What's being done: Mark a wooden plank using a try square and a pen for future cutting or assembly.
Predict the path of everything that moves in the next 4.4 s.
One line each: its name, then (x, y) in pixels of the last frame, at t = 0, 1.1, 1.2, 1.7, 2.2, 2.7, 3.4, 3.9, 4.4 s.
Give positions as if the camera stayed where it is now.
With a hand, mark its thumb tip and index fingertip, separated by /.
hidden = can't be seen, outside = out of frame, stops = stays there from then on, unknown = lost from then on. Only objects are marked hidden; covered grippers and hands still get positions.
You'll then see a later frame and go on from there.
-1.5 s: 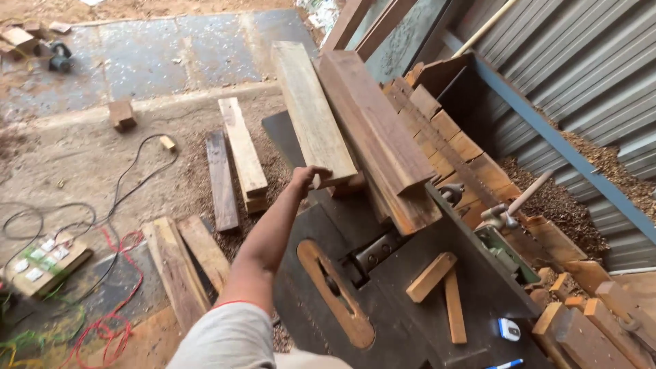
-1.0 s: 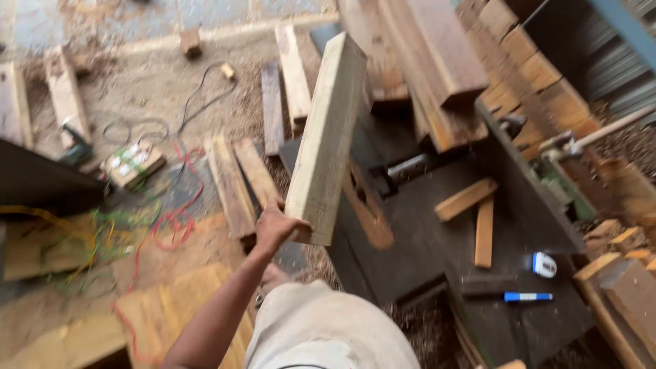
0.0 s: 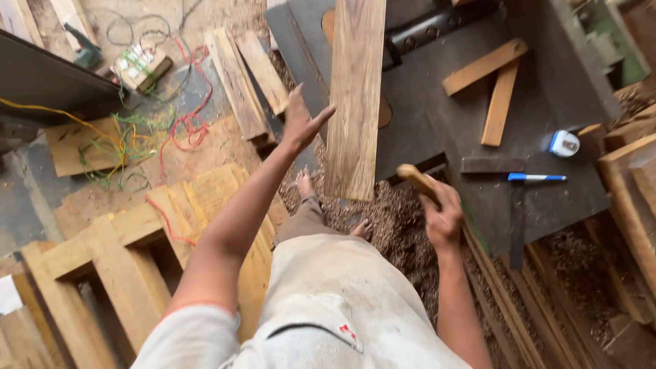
pale wooden plank: (356, 87) (342, 100) (343, 101) (347, 101) (345, 88) (346, 82) (346, 76) (331, 104) (321, 97)
wooden marking gauge: (418, 182) (346, 190) (343, 183) (343, 159) (343, 156) (343, 164) (445, 172) (366, 92) (317, 30)
left hand: (336, 116)/(301, 91) (379, 94)/(367, 40) (378, 94)/(368, 42) (382, 95)/(370, 47) (380, 96)/(373, 50) (380, 97)/(372, 53) (359, 33)/outside outside (309, 26)/outside
right hand: (424, 196)/(428, 180) (345, 195)/(352, 180) (347, 186)/(350, 171) (342, 165)/(347, 152) (344, 163)/(349, 152) (338, 174)/(348, 161) (448, 174)/(445, 163) (362, 100)/(369, 85) (314, 42)/(321, 25)

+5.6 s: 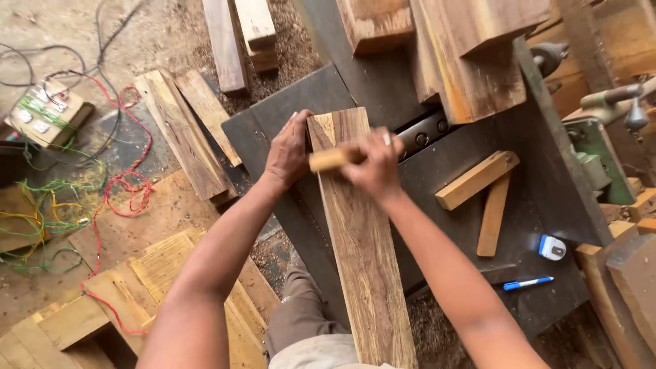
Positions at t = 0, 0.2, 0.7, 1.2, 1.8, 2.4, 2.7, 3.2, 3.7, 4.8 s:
pale wooden plank: (362, 241) (361, 241) (330, 258) (336, 269) (349, 260) (346, 244) (345, 231) (349, 219) (393, 249) (390, 239)
wooden marking gauge: (338, 158) (334, 132) (480, 316) (448, 287) (483, 302) (471, 310) (467, 310) (450, 311) (396, 315) (395, 318)
left hand: (318, 146)/(305, 113) (310, 141)/(299, 110) (231, 224)/(206, 198) (236, 274)/(199, 267) (248, 332)/(221, 318) (302, 345)/(275, 331) (321, 322)/(316, 314) (349, 310)/(339, 298) (412, 239)/(403, 197) (419, 232)/(407, 190)
right hand: (340, 169)/(344, 156) (343, 139)/(349, 123) (488, 312)/(477, 301) (463, 288)/(443, 274) (503, 304)/(484, 284) (489, 311)/(469, 296) (483, 311)/(463, 299) (459, 315)/(448, 294) (391, 324)/(400, 307) (387, 325)/(400, 316)

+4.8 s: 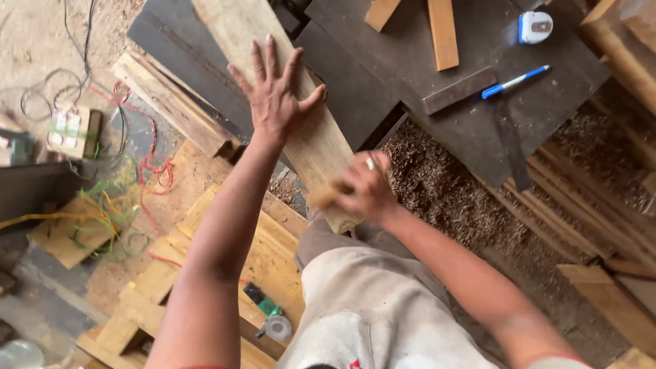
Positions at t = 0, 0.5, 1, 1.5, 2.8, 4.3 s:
pale wooden plank: (285, 108) (281, 101) (298, 117) (293, 118) (280, 124) (239, 175)
wooden marking gauge: (330, 195) (351, 131) (282, 41) (245, 60) outside (305, 79)
left hand: (323, 90)/(295, 49) (301, 80)/(265, 43) (245, 63)/(190, 25) (213, 52)/(202, 20) (208, 92)/(178, 67) (240, 188)/(236, 194)
right hand: (324, 205)/(336, 191) (358, 139)/(357, 127) (282, 58)/(289, 32) (247, 62)/(241, 39) outside/(283, 9) (296, 76)/(305, 80)

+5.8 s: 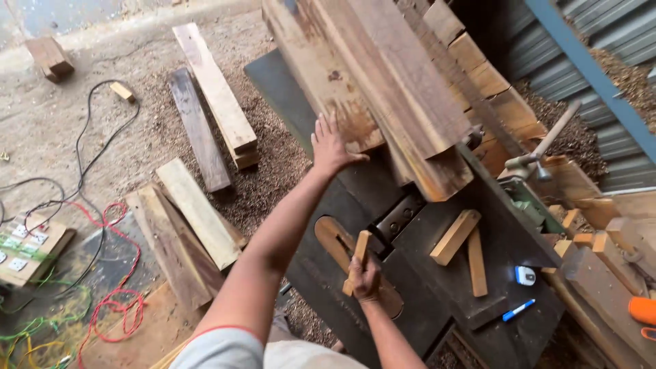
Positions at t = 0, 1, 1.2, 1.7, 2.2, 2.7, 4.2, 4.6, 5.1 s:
dark reddish-brown wooden plank: (408, 72) (386, 61) (386, 60) (363, 161) (358, 255) (374, 273) (370, 280) stops
wooden marking gauge: (357, 262) (365, 259) (372, 260) (453, 324) (502, 328) (479, 341) (402, 347) (409, 351) (416, 367)
left hand: (362, 157)/(326, 113) (429, 138)/(400, 119) (424, 124)/(410, 129) (376, 232)/(369, 222) (390, 334)/(354, 331) (363, 312)/(327, 302) (390, 258)/(361, 232) (394, 260)/(366, 233) (395, 262)/(370, 232)
right hand: (354, 258)/(353, 256) (366, 256)/(363, 251) (373, 258)/(368, 252) (432, 323)/(423, 317) (504, 322)/(492, 320) (484, 341)/(471, 325) (411, 351)/(411, 342) (414, 354)/(413, 341) (420, 359)/(420, 350)

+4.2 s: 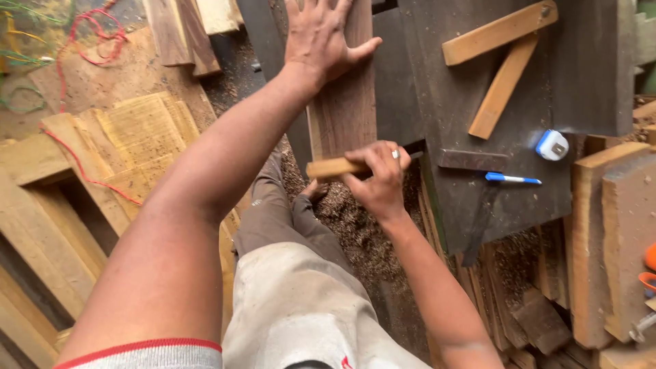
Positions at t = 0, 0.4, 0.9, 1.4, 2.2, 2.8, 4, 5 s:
dark reddish-brown wooden plank: (338, 72) (343, 82) (337, 70) (336, 46) (335, 41) (340, 54) (358, 61) (331, 92)
wooden marking gauge: (339, 167) (343, 173) (343, 193) (427, 93) outside outside hidden hidden
left hand: (378, 48)/outside (381, 49)/outside (380, 51)/outside (373, 36)/outside (362, 21)/outside (365, 29)/outside outside (278, 169)/(295, 162)
right hand: (348, 178)/(352, 165) (349, 180)/(354, 163) (353, 190)/(356, 176) (420, 104)/(430, 95) outside outside unknown

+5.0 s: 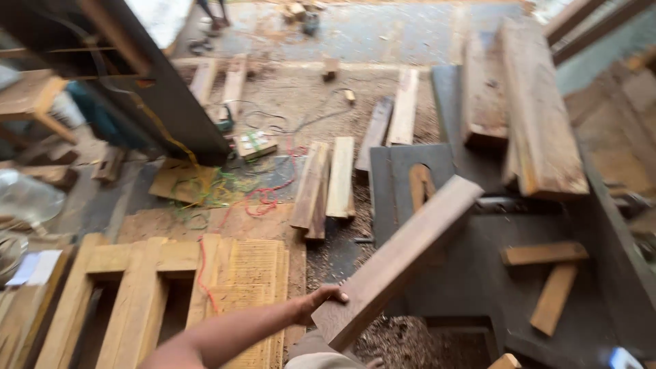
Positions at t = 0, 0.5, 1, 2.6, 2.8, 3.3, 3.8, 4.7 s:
dark reddish-brown wooden plank: (398, 261) (424, 268) (435, 263) (415, 276) (409, 280) (418, 271) (415, 272) (409, 275)
wooden marking gauge: hidden outside (426, 347) (390, 330) (388, 336) (384, 336) (387, 312) (396, 302)
left hand: (343, 301)/(353, 307) (371, 318)/(393, 341) (414, 258)/(408, 244) (436, 275)/(442, 242) (445, 279)/(448, 242) (449, 273)/(451, 234) unknown

